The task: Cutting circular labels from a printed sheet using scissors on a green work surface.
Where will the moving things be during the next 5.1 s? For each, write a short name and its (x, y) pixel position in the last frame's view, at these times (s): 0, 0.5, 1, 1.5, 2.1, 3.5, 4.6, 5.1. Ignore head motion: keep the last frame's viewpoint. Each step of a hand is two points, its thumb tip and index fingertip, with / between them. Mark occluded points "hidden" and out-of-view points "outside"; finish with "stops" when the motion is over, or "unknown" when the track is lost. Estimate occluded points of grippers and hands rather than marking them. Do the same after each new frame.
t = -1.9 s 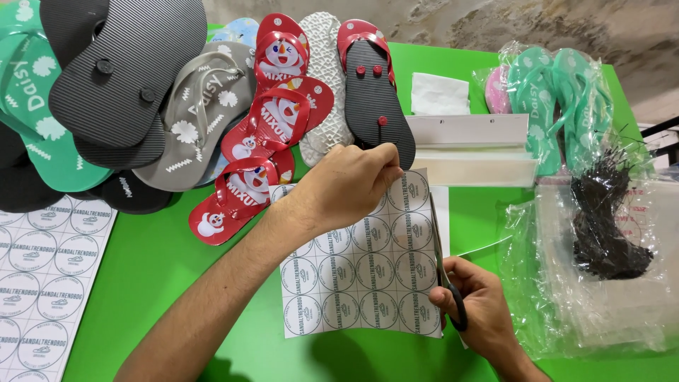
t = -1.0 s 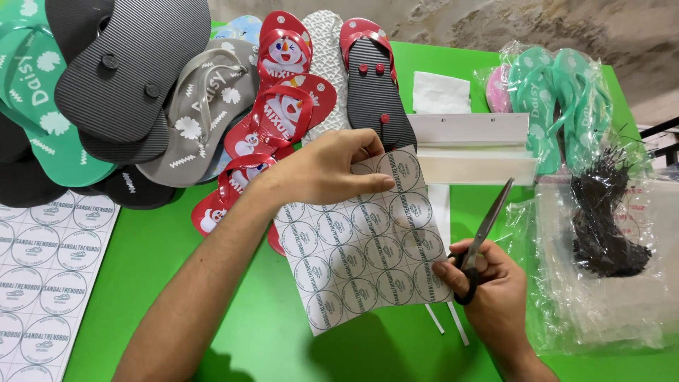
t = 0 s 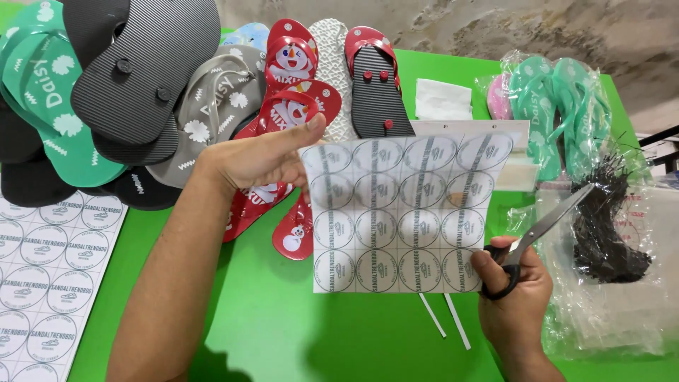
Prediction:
square sheet of printed circular labels: (401, 214) (444, 212) (421, 194) (387, 201) (355, 170) (382, 184) (384, 195) (383, 195)
black-handled scissors: (517, 253) (512, 250) (507, 253) (459, 269) (425, 298) (413, 289) (407, 290) (408, 292)
left hand: (322, 119)/(345, 178) (351, 169)/(407, 150) (397, 215)/(399, 189) (403, 268)/(396, 226) (349, 238)/(350, 236) (379, 270)/(375, 268) (386, 277)/(381, 269) (385, 276)/(382, 259)
right hand: (477, 256)/(492, 245) (473, 255)/(488, 248) (468, 261)/(480, 252) (427, 287)/(436, 269) (428, 347)/(416, 324) (426, 335)/(404, 315) (421, 341)/(400, 318) (419, 341)/(398, 317)

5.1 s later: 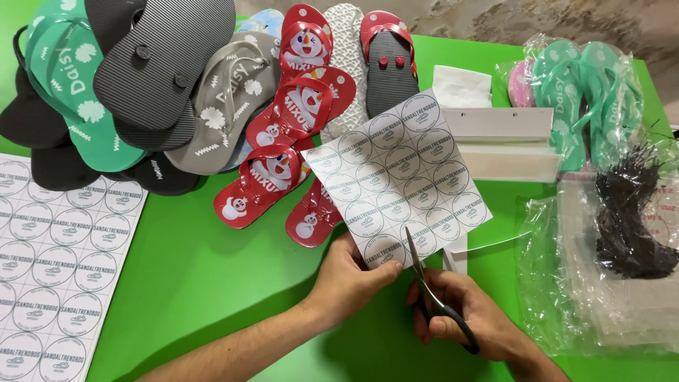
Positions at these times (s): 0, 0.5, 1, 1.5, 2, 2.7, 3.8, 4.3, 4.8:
square sheet of printed circular labels: (398, 181) (394, 182) (385, 182) (385, 180) stops
left hand: (399, 263)/(396, 246) (398, 264)/(397, 261) (386, 245)/(388, 267) (386, 243)/(394, 259) stops
right hand: (433, 327)/(411, 304) (426, 323)/(414, 304) (419, 321)/(414, 308) (424, 321)/(416, 310) (425, 318)/(417, 309) (420, 319)/(417, 309) (421, 319)/(420, 310) stops

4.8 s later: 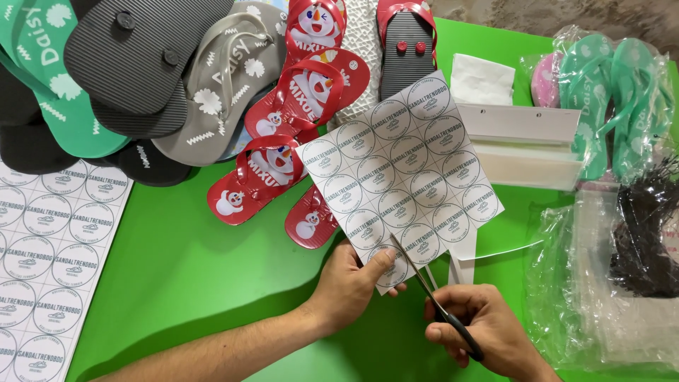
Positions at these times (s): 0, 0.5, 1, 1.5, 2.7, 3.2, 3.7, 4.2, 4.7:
square sheet of printed circular labels: (399, 178) (394, 179) (382, 187) (389, 174) (397, 181) stops
black-handled scissors: (423, 286) (431, 299) (460, 288) (450, 286) (448, 283) stops
left hand: (395, 249)/(401, 266) (392, 251)/(402, 239) (382, 261)/(387, 235) (397, 256)/(388, 236) (402, 265)/(392, 242) stops
right hand: (425, 334)/(428, 324) (446, 359)/(436, 333) (481, 334)/(452, 321) (470, 335)/(444, 314) (469, 336)/(441, 312) (467, 338)/(441, 312) (469, 337)/(440, 312) (467, 334)/(443, 315) (463, 333)/(448, 316)

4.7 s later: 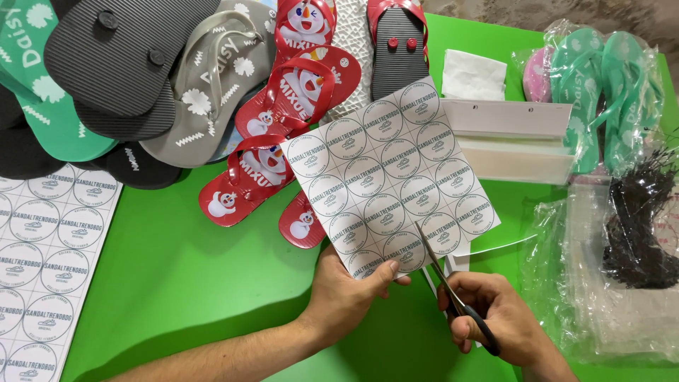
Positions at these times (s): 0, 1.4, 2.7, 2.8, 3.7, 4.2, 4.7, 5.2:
square sheet of printed circular labels: (388, 177) (387, 175) (387, 175) (387, 175) (388, 185) (376, 204) (366, 212) (361, 208)
black-handled scissors: (441, 276) (442, 275) (442, 275) (442, 275) (442, 274) (430, 285) (417, 294) (425, 317)
left hand: (397, 261)/(389, 240) (398, 260)/(388, 237) (396, 260)/(387, 239) (397, 260)/(388, 241) (407, 291)/(402, 262) (426, 314)/(418, 284) (391, 274)/(425, 282) (376, 266)/(409, 283)
right hand: (458, 330)/(443, 313) (449, 323)/(445, 312) (442, 320)/(445, 309) (442, 321)/(445, 310) (443, 320)/(445, 309) (435, 338)/(432, 323) (427, 347)/(428, 331) (416, 371)/(423, 342)

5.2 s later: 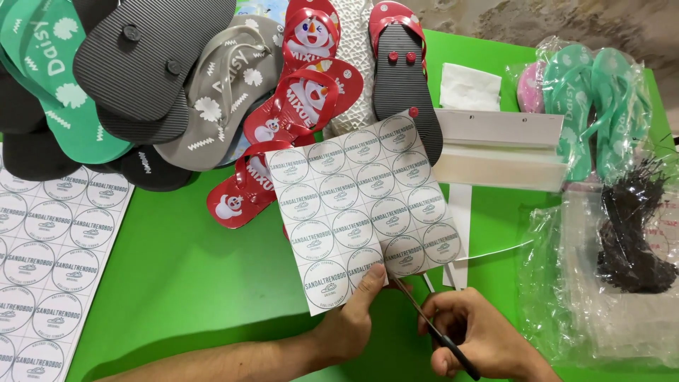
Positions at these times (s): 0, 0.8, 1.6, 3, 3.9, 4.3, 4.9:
black-handled scissors: (424, 317) (450, 317) (436, 284) (432, 280) stops
left hand: (377, 264)/(409, 282) (399, 262)/(394, 235) (402, 264)/(404, 271) stops
right hand: (416, 369)/(423, 342) (475, 364)/(447, 346) (450, 335)/(428, 312) (451, 330)/(428, 311) (435, 324)/(431, 314) (428, 318)/(431, 315) (425, 321)/(433, 316)

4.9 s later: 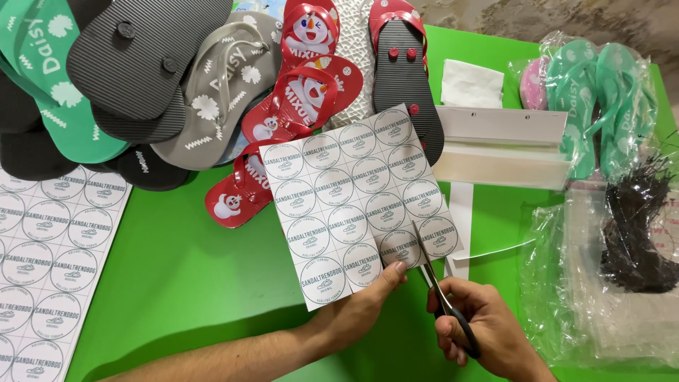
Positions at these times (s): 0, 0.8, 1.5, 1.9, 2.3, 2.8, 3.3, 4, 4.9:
square sheet of printed circular labels: (359, 205) (358, 204) (358, 205) (358, 204) (358, 205) (362, 203) (366, 207) (399, 211) (340, 192)
black-handled scissors: (433, 277) (432, 276) (432, 276) (433, 276) (433, 276) (439, 276) (448, 282) (487, 259) (482, 266)
left hand: (401, 261)/(401, 275) (400, 260)/(402, 276) (401, 260)/(402, 279) (400, 261)/(402, 280) (401, 260)/(403, 279) (406, 272)/(404, 234) (406, 281)/(409, 236) (349, 276)/(398, 238) (393, 258)/(403, 291)
right hand: (426, 321)/(434, 316) (429, 322)/(434, 316) (427, 321)/(436, 317) (425, 321)/(437, 318) (427, 321)/(438, 319) (433, 319)/(442, 315) (459, 339)/(444, 321) (481, 290)/(465, 286) (472, 296)/(457, 280)

